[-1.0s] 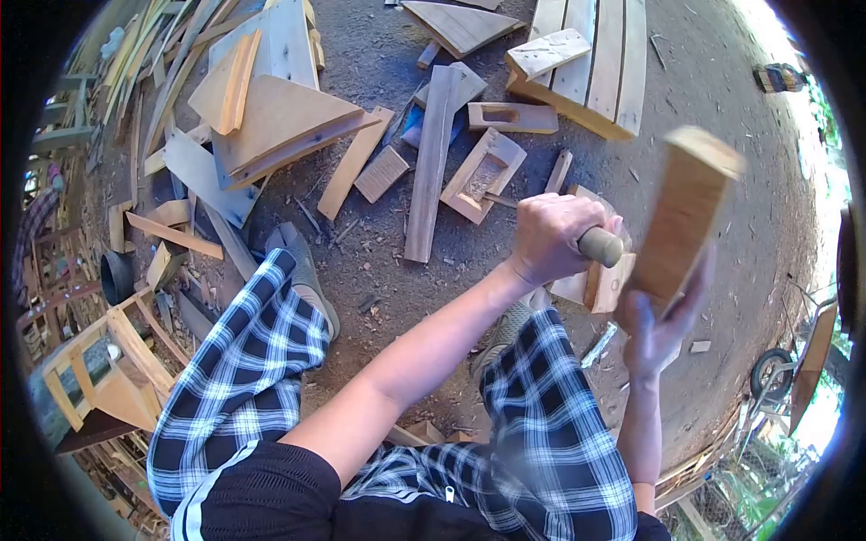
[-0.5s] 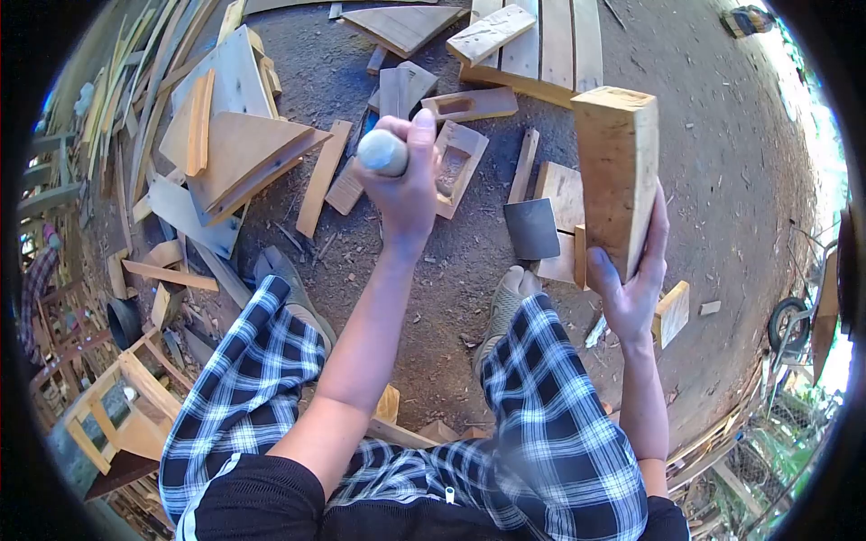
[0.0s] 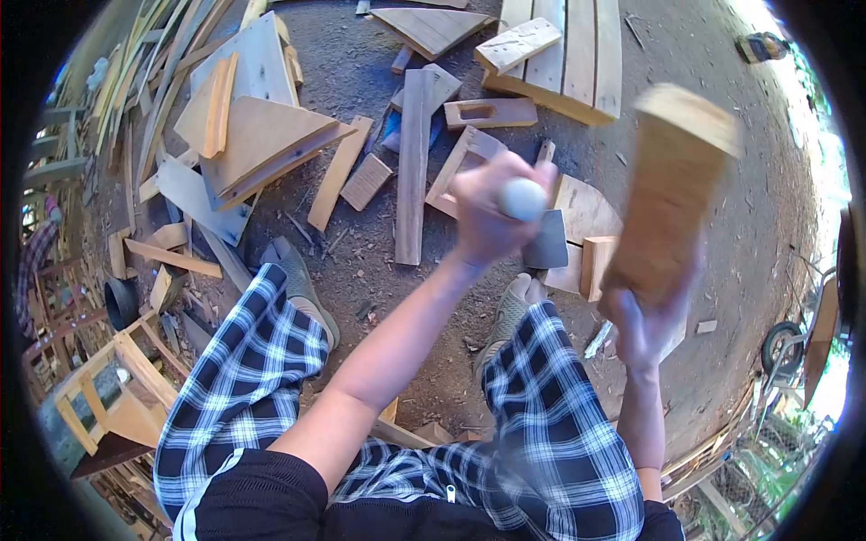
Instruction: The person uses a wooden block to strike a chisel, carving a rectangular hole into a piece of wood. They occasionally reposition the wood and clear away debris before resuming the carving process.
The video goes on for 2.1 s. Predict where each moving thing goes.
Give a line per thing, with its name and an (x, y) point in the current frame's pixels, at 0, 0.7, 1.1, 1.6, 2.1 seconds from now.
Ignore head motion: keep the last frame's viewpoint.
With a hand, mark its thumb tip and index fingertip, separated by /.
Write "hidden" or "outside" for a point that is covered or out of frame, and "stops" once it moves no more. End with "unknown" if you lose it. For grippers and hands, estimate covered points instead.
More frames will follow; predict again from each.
thick wooden block: (668, 196) (682, 206) (646, 204) (635, 199) (626, 199)
chisel with round wooden handle: (518, 199) (510, 177) (406, 159) (423, 160) (419, 157)
left hand: (553, 171)/(533, 187) (541, 150)/(525, 175) (446, 123)/(437, 153) (460, 127)/(453, 157) (456, 124)/(450, 151)
right hand: (608, 289)/(675, 212) (630, 270)/(690, 212) (612, 268)/(673, 208) (602, 271)/(669, 204) (595, 271)/(665, 202)

